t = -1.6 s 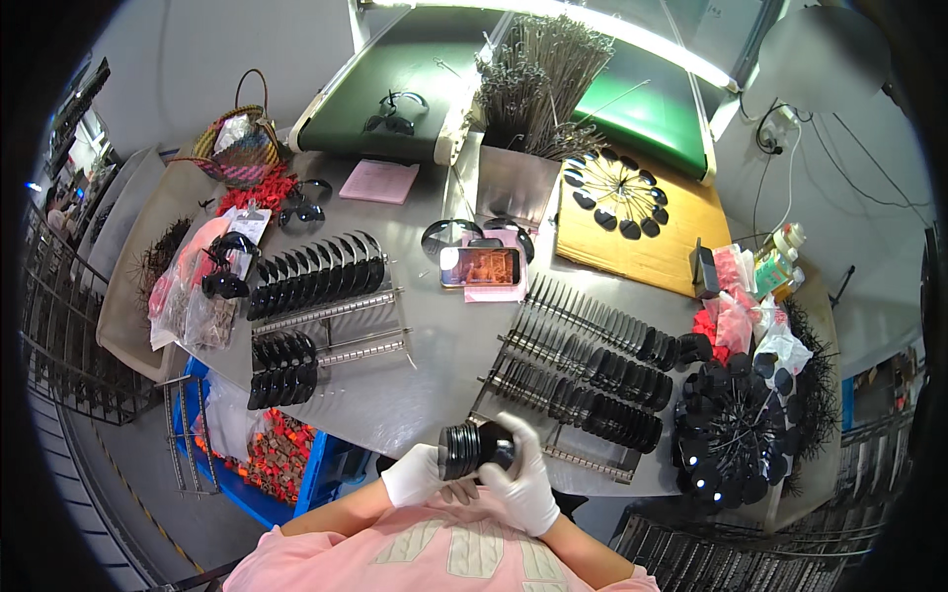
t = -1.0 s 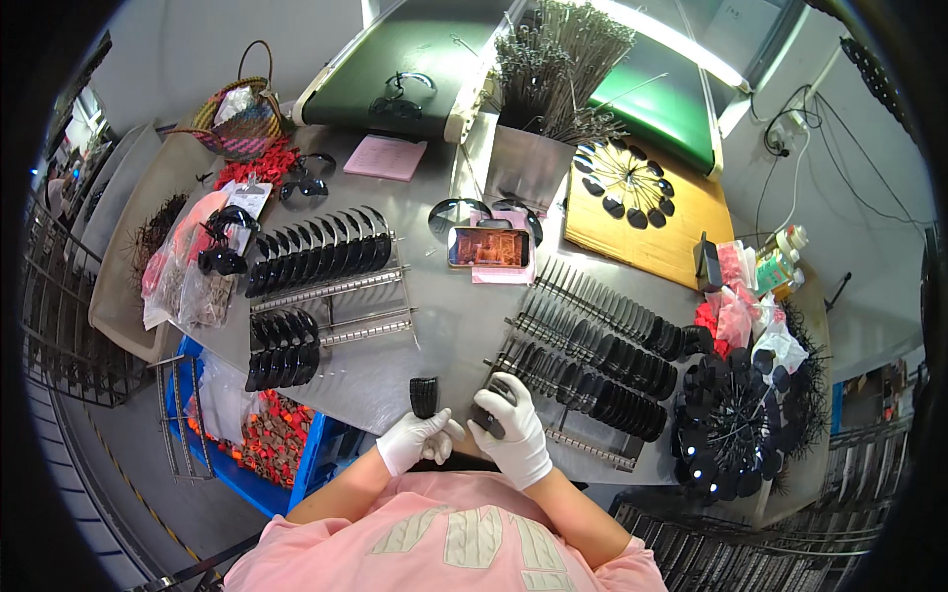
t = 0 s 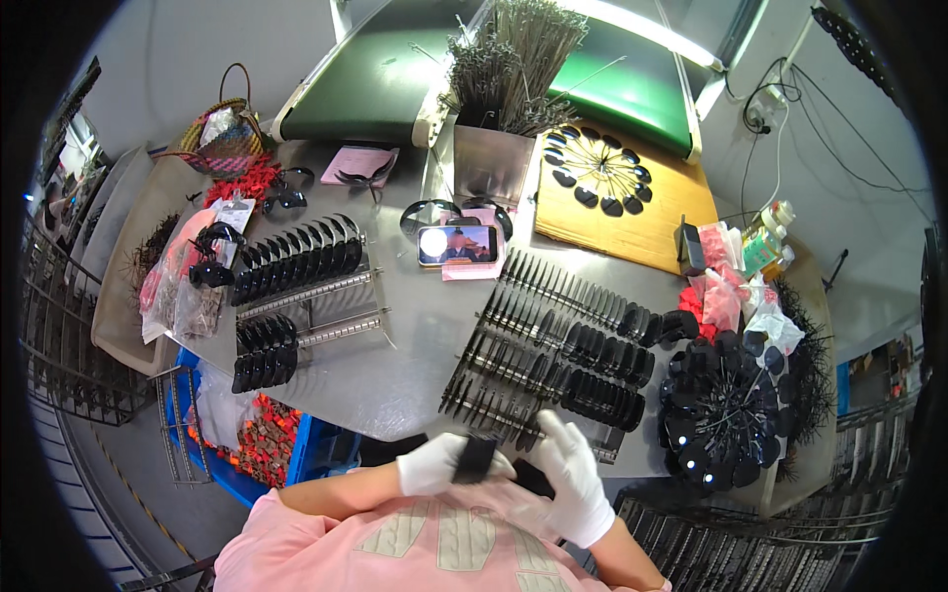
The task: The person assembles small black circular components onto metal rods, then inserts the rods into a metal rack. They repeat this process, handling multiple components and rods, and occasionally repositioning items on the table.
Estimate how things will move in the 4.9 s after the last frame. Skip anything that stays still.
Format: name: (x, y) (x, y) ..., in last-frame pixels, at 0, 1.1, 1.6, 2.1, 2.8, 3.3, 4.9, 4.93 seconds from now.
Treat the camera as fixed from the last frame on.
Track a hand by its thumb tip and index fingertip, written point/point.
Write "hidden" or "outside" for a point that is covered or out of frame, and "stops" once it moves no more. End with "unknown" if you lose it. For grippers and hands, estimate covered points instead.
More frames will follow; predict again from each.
metal rack filled with black lenses: (550, 355) (550, 355) (550, 355) (550, 355) (556, 344) (574, 350) (565, 350) (566, 350)
thin metal rod: hidden hidden (494, 25) (489, 27) (343, 237) (365, 263) (407, 314) (410, 320)
stack of black lenses: (476, 459) (555, 439) (613, 464) (605, 456) hidden hidden hidden hidden
left hand: (496, 475)/(509, 469) (494, 318)/(514, 275) (515, 71)/(511, 52) (487, 32)/(479, 30) (316, 217)/(315, 211) (348, 234)/(356, 237) (399, 295)/(407, 291) (387, 286)/(398, 283)
right hand: (507, 497)/(528, 440) (540, 461)/(540, 436) (588, 490)/(616, 450) (593, 484)/(611, 443) (620, 449)/(625, 441) (637, 456)/(643, 444) (633, 458)/(637, 436) (632, 459)/(638, 437)

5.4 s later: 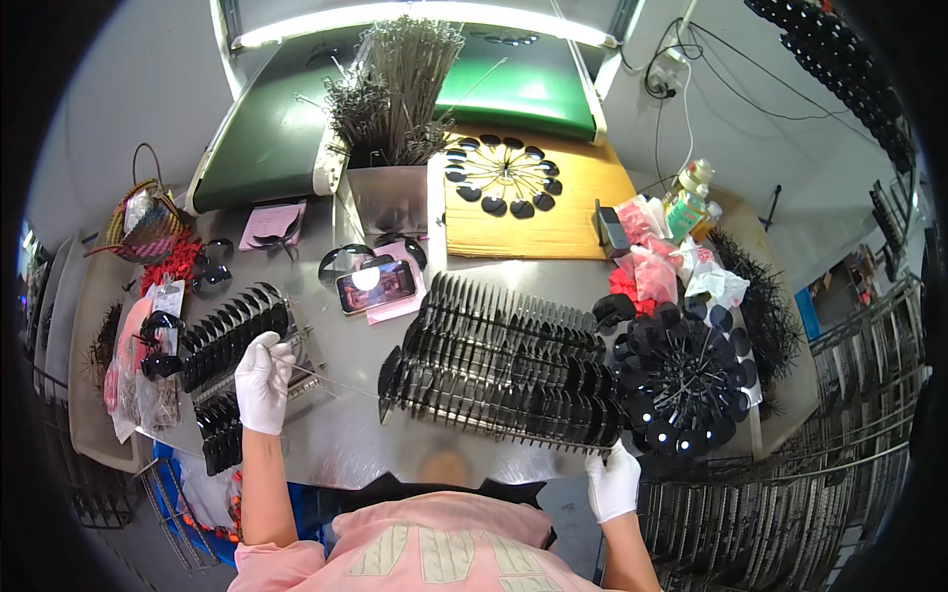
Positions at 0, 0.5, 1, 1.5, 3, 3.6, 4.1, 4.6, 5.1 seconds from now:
metal rack filled with black lenses: (501, 366) (502, 367) (499, 368) (492, 375) (508, 383) stops
wire holder with curved black lenses: (274, 238) (274, 238) (274, 238) (274, 238) hidden (288, 218) (207, 264) stops
small red clip: hidden hidden hidden hidden hidden hidden hidden (622, 280) (615, 379)
left hand: (265, 340)/(280, 335) (288, 357)/(290, 385) (316, 348)/(314, 377) (381, 413)/(382, 423) (450, 461)/(483, 491) (296, 251)/(275, 206) (180, 264)/(186, 265) (185, 276)/(197, 271) (179, 274)/(189, 272)
right hand: (594, 455)/(599, 427) (591, 459)/(595, 436) (587, 459)/(591, 435) (558, 462)/(580, 425) (508, 370)/(507, 369) (570, 338)/(565, 334) (621, 290)/(625, 287) (621, 291)/(621, 279) (605, 385)/(605, 371)

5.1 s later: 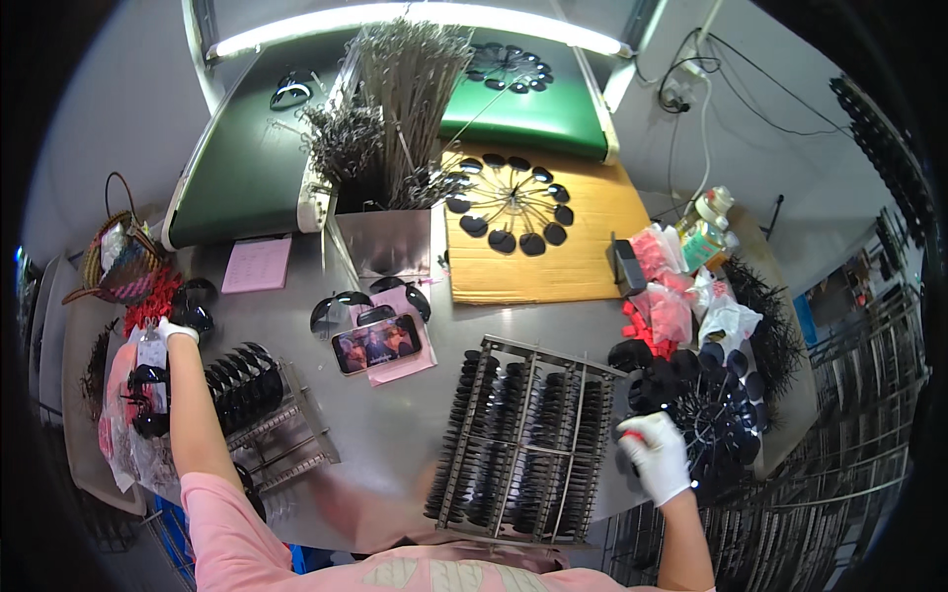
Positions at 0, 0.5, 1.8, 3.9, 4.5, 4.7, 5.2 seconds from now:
empty metal rack: hidden hidden hidden (830, 531) (777, 583) (658, 461) (525, 450)
left hand: (162, 311)/(173, 306) (439, 498)/(445, 477) unknown
right hand: (622, 442)/(623, 430) (571, 445)/(573, 437) (643, 453)/(636, 438) unknown

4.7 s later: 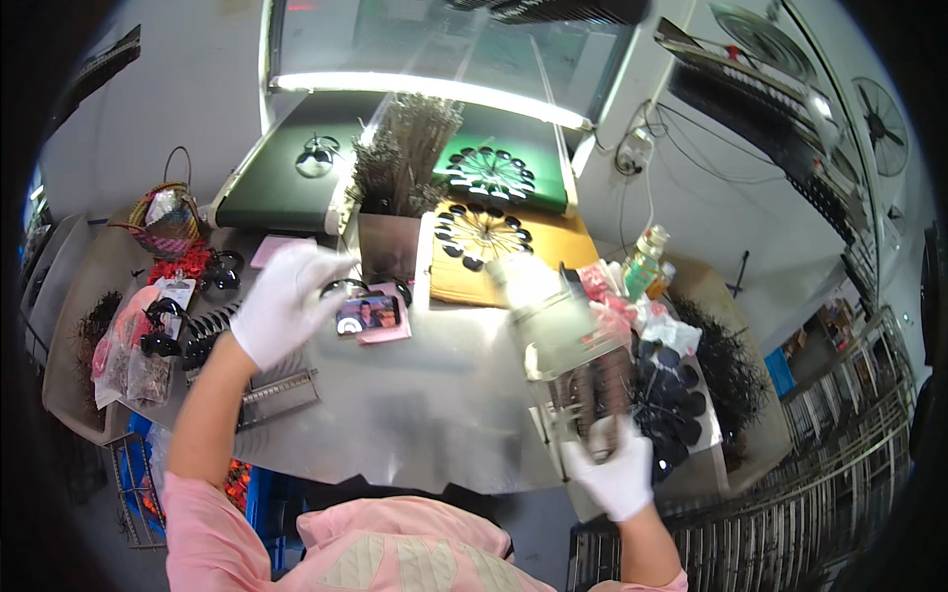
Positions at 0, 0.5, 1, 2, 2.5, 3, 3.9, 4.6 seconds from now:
empty metal rack: (570, 377) (474, 411) (471, 392) stops
spoked wire wheel of black lenses: (481, 237) (481, 237) (483, 236) (509, 261) (492, 221) (493, 273) (504, 364) (476, 293)
spoked wire wheel of black lenses: (489, 173) (489, 173) (489, 173) (489, 173) (485, 201) (476, 256) (512, 345) (480, 364)
left hand: (336, 297)/(352, 262) (447, 420)/(458, 409) (458, 428)/(460, 426) (457, 429)/(460, 422) (459, 448)/(454, 456) (459, 450)/(463, 443) (507, 431)/(509, 364) (474, 342)/(494, 311)
right hand: (568, 450)/(593, 451) (466, 475)/(471, 475) (493, 253)/(500, 247) (532, 276)/(531, 259) (505, 225)/(512, 216) (521, 287)/(528, 265) (483, 440)/(494, 417) (483, 444)/(465, 433)

